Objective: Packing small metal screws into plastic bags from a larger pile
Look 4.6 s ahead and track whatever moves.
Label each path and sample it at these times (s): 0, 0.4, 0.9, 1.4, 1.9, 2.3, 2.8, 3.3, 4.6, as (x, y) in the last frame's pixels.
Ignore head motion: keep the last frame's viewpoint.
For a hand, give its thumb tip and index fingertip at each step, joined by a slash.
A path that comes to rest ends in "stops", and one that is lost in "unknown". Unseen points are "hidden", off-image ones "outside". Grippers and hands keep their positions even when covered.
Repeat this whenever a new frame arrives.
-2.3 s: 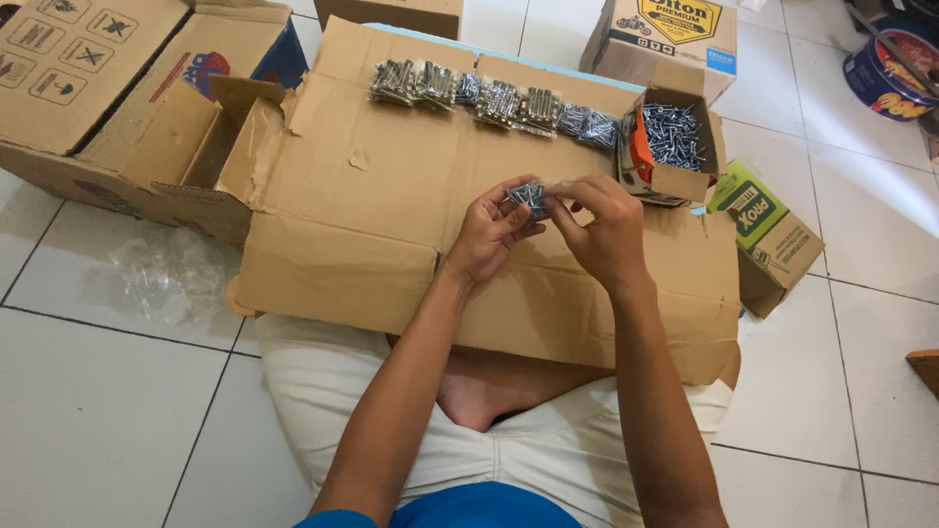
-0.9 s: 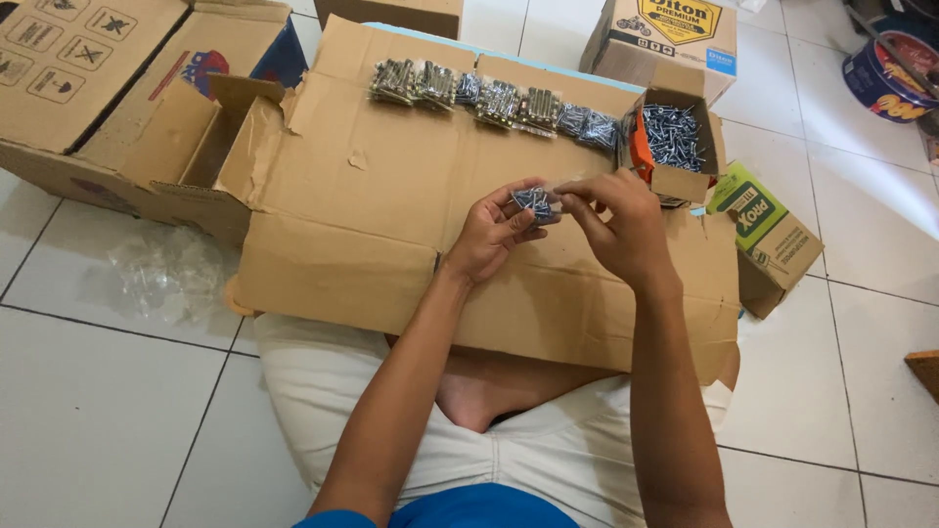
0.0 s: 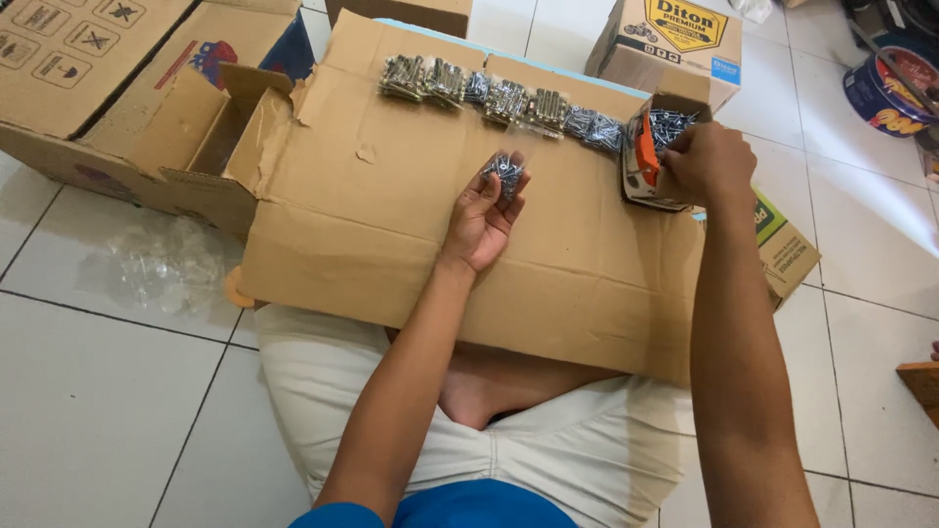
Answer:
small clear plastic bag of screws: (505, 175) (510, 180) (525, 193) (526, 193) (535, 197) (535, 197) (535, 198) (536, 199) (505, 171)
left hand: (494, 177)/(501, 152) (502, 182)/(508, 156) (522, 201)/(524, 168) (524, 202)/(527, 169) (533, 206)/(539, 174) (532, 207)/(538, 176) (534, 205)/(540, 177) (536, 204)/(542, 178) (499, 172)/(508, 152)
right hand: (662, 153)/(669, 151) (666, 156)/(674, 153) (667, 150)/(673, 147) (693, 129)/(698, 128) (596, 185)/(602, 173) (558, 202)/(558, 189) (559, 197)/(549, 192) (556, 190)/(549, 184) (677, 128)/(680, 115)

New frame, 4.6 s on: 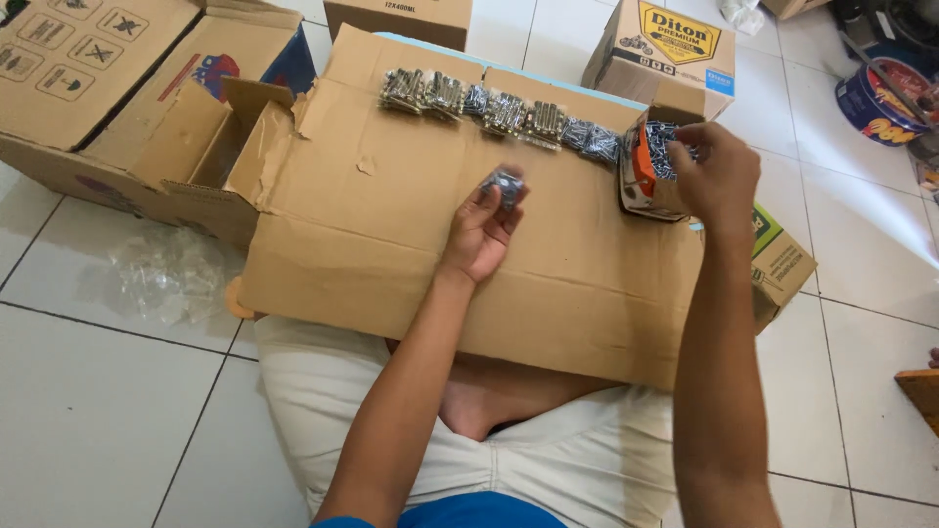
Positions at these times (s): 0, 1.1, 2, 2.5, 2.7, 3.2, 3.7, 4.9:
small clear plastic bag of screws: (503, 186) (509, 192) (514, 192) (513, 196) (512, 197) (542, 220) (538, 215) (544, 226)
left hand: (498, 187)/(507, 167) (504, 191)/(512, 170) (508, 194)/(514, 173) (508, 197)/(514, 177) (509, 198)/(515, 177) (545, 229)/(548, 197) (538, 224)/(542, 194) (548, 242)/(555, 206)
right hand: (673, 143)/(676, 131) (677, 166)/(679, 162) (651, 169)/(661, 155) (655, 165)/(660, 160) (662, 158)/(666, 154) (597, 226)/(608, 208) (619, 210)/(622, 204) (563, 234)/(561, 217)

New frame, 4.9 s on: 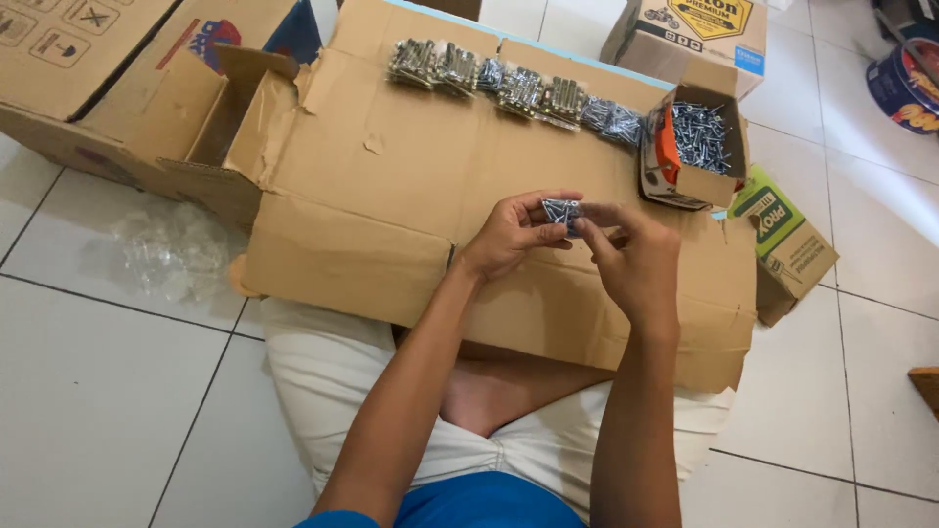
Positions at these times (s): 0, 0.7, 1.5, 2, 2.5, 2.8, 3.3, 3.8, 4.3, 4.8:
right hand: (583, 223)/(582, 205) (576, 210)/(577, 203) (576, 209)/(573, 205) (585, 214)/(585, 210) (585, 230)/(582, 215) (577, 234)/(582, 220) (585, 226)/(585, 224) (592, 224)/(586, 230) (599, 224)/(597, 220) (595, 224)/(591, 211)

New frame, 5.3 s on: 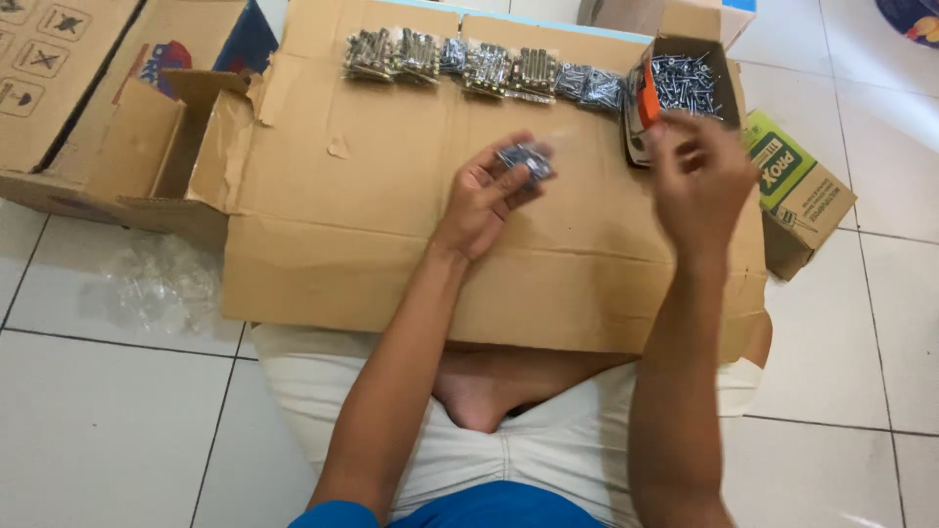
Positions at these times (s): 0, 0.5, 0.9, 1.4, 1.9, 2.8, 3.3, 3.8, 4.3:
small clear plastic bag of screws: (525, 161) (483, 156) (482, 158) (496, 166) (493, 166) (488, 162) (482, 163) (493, 171) (519, 205)
left hand: (525, 172)/(526, 133) (486, 166)/(478, 131) (485, 171)/(478, 133) (497, 178)/(494, 142) (494, 177)/(488, 142) (499, 175)/(488, 141) (501, 173)/(491, 140) (505, 184)/(497, 145) (534, 237)/(534, 184)
right hand: (656, 129)/(660, 118) (668, 108)/(680, 103) (694, 91)/(690, 84) (564, 151)/(584, 144) (526, 180)/(511, 160) (507, 158)/(506, 143) (508, 164)/(499, 150) (519, 158)/(509, 162) (546, 166)/(539, 184)

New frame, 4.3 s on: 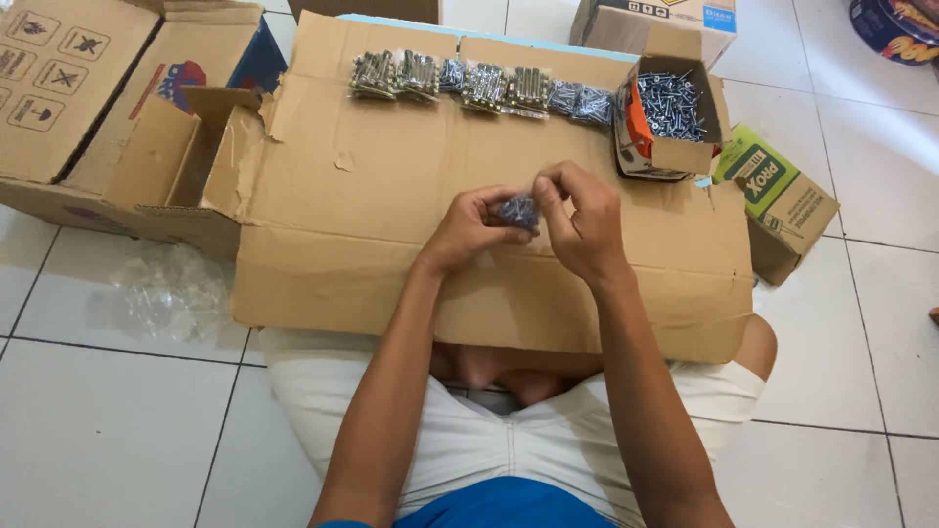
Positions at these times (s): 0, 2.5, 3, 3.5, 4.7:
small clear plastic bag of screws: (516, 211) (511, 176) (502, 171) (500, 145) (573, 198)
left hand: (532, 242)/(530, 192) (544, 185)/(520, 155) (534, 177)/(509, 155) (532, 145)/(497, 123) (605, 209)/(587, 182)

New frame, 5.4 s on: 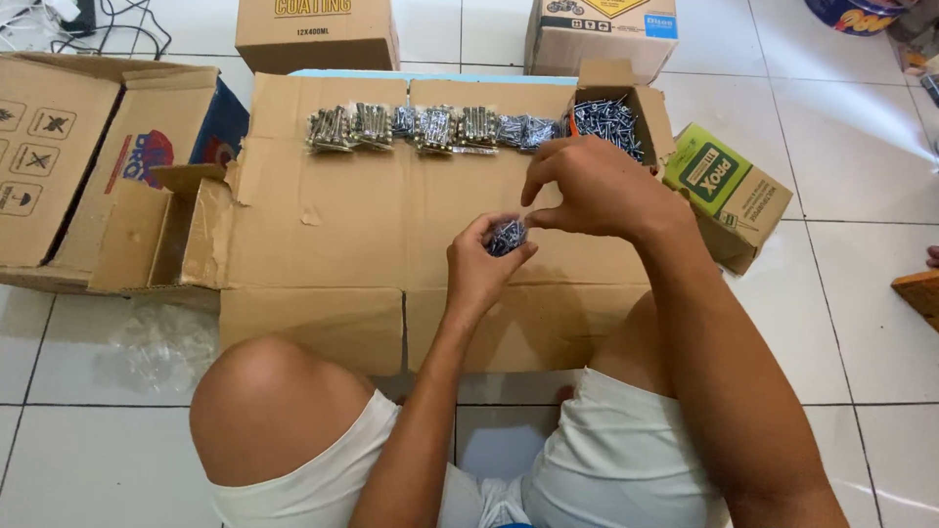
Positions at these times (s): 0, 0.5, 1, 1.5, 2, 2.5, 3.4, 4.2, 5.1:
small clear plastic bag of screws: (505, 236) (505, 210) (463, 195) (474, 196) stops
left hand: (533, 247)/(515, 216) (520, 223)/(495, 195) (454, 201)/(457, 186) (464, 200)/(460, 184) (463, 201)/(463, 184) (470, 205)/(472, 184) (470, 203)/(474, 186) (469, 203)/(473, 186) (488, 211)/(473, 185)
right hand: (533, 219)/(529, 210) (523, 184)/(519, 189) (595, 54)/(586, 69) (591, 150)/(599, 141) (586, 147)/(602, 140) (516, 158)/(530, 130) (537, 176)/(534, 181) (514, 190)/(487, 187) (499, 203)/(487, 200)

